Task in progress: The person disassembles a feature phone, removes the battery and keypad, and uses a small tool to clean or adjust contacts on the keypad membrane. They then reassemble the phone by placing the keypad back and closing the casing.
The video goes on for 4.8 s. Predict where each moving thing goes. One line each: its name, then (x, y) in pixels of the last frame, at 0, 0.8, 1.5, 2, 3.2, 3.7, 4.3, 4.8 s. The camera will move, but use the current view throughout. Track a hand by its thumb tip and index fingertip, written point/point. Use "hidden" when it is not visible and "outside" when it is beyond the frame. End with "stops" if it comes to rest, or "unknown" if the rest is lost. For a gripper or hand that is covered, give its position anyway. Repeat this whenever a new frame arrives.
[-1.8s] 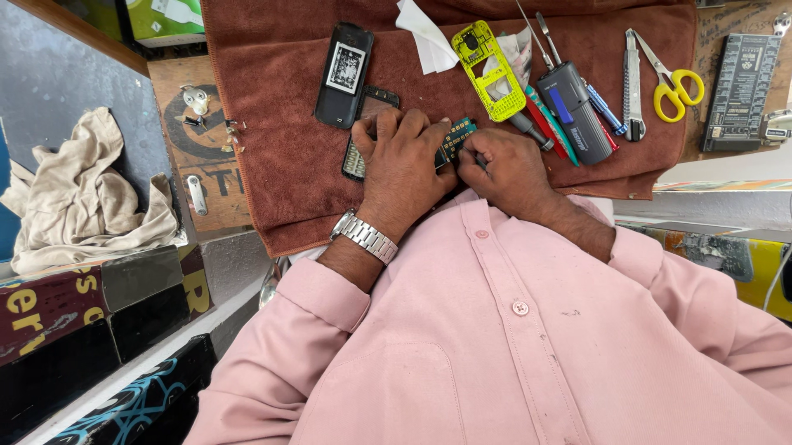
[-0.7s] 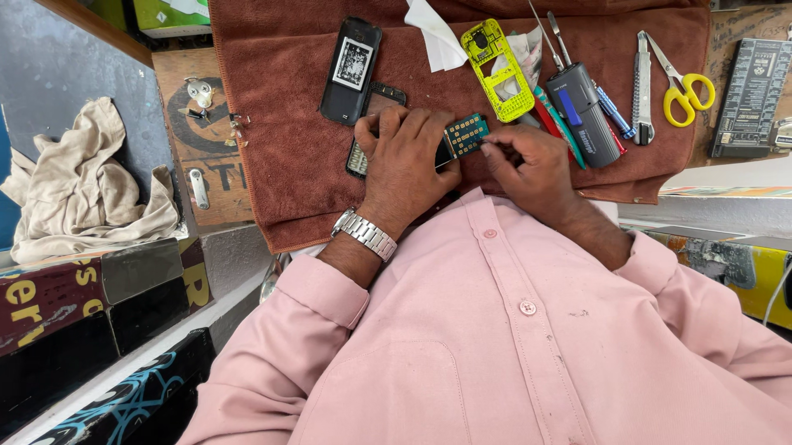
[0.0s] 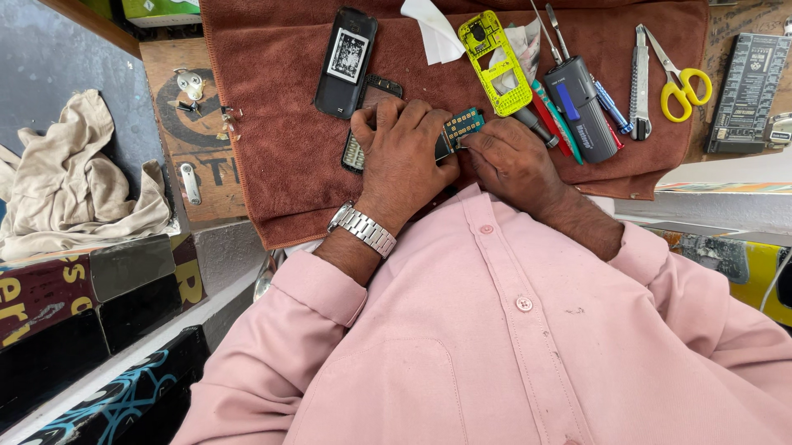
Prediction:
small thin dark tool: (463, 143) (463, 143) (495, 140) (490, 137) (491, 114) (503, 128) (487, 142) (493, 137)
right hand: (473, 148)/(465, 138) (470, 148)/(466, 139) (474, 138)/(479, 132) (472, 140)/(470, 130) (494, 121)/(496, 111) (482, 125)/(484, 118) (463, 137)/(466, 133) (470, 130)/(476, 132)

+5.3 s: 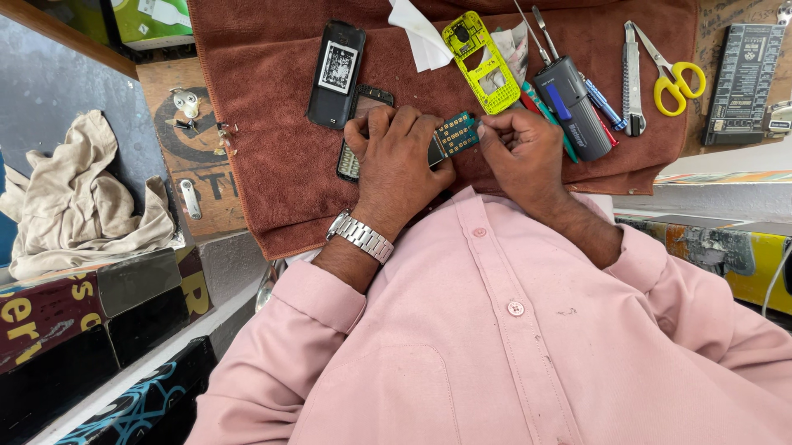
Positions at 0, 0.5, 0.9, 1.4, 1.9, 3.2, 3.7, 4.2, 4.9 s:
small thin dark tool: (501, 133) (478, 146) (485, 141) (492, 139) (479, 147) (481, 148) (499, 138) (497, 137) (453, 148)
right hand: (479, 128)/(481, 126) (456, 142)/(457, 140) (462, 136)/(466, 138) (472, 134)/(472, 132) (457, 142)/(458, 139) (457, 142)/(457, 140) (476, 128)/(479, 132) (475, 137)/(477, 121) (471, 147)/(455, 137)

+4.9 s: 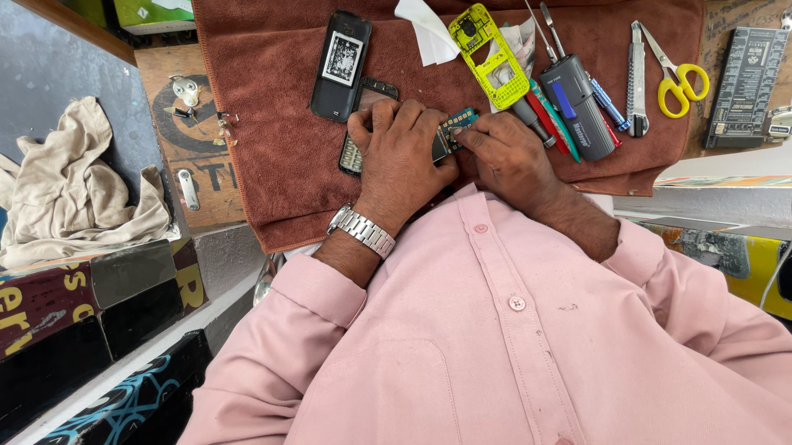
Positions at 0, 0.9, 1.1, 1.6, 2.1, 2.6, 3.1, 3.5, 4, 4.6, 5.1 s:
small thin dark tool: (457, 143) (459, 144) (465, 146) (456, 143) (455, 143) (453, 147) (453, 126) (453, 130) (456, 131) (483, 131) (484, 128)
left hand: (445, 159)/(440, 120) (446, 160)/(440, 122) (446, 159)/(440, 121) (445, 158)/(440, 123) (446, 159)/(441, 122) (445, 160)/(441, 121) (446, 165)/(435, 89) (446, 168)/(436, 91) stops
right hand: (474, 143)/(459, 132) (479, 150)/(461, 142) (480, 152)/(467, 147) (473, 148)/(457, 143) (475, 147)/(457, 140) (469, 148)/(460, 144) (466, 133)/(459, 129) (473, 134)/(456, 131) (469, 134)/(459, 131) (458, 129)/(459, 121) (463, 123)/(465, 118)

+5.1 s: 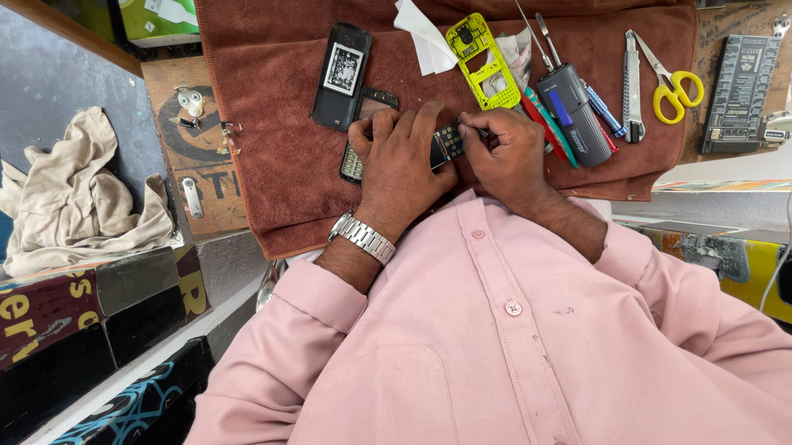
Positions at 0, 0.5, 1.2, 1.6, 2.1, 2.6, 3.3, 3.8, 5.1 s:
small thin dark tool: (483, 133) (480, 131) (484, 134) (486, 132) (492, 131) (491, 132) (490, 130) (497, 126) (498, 128)
left hand: (444, 167)/(437, 102) (445, 165)/(439, 122) stops
right hand: (461, 128)/(464, 123) (462, 129)/(465, 124) (466, 127)/(470, 124) (468, 124)/(471, 120) (474, 122)/(476, 119) (474, 121)/(478, 120) (474, 119)/(477, 118) (480, 119)/(482, 116) (481, 118)/(483, 115)

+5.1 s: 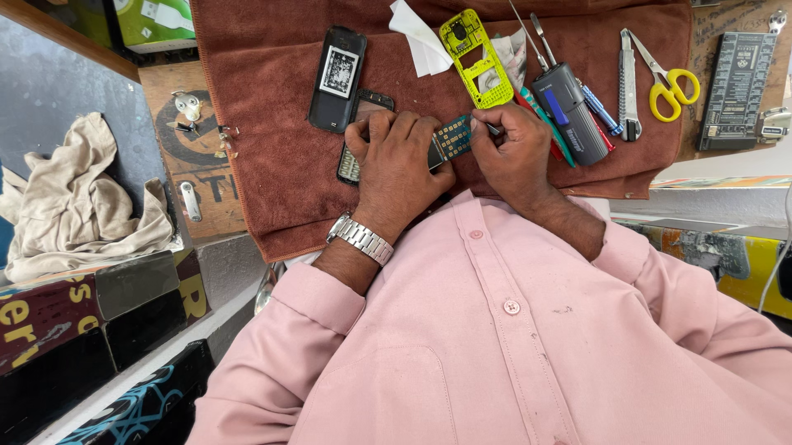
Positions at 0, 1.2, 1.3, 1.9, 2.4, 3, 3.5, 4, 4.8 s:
right hand: (475, 120)/(478, 117) (477, 131)/(481, 128) (477, 129)/(480, 127) (477, 127)/(483, 128) (476, 132)/(480, 132) (476, 131)/(480, 131) (471, 136)/(475, 134) stops

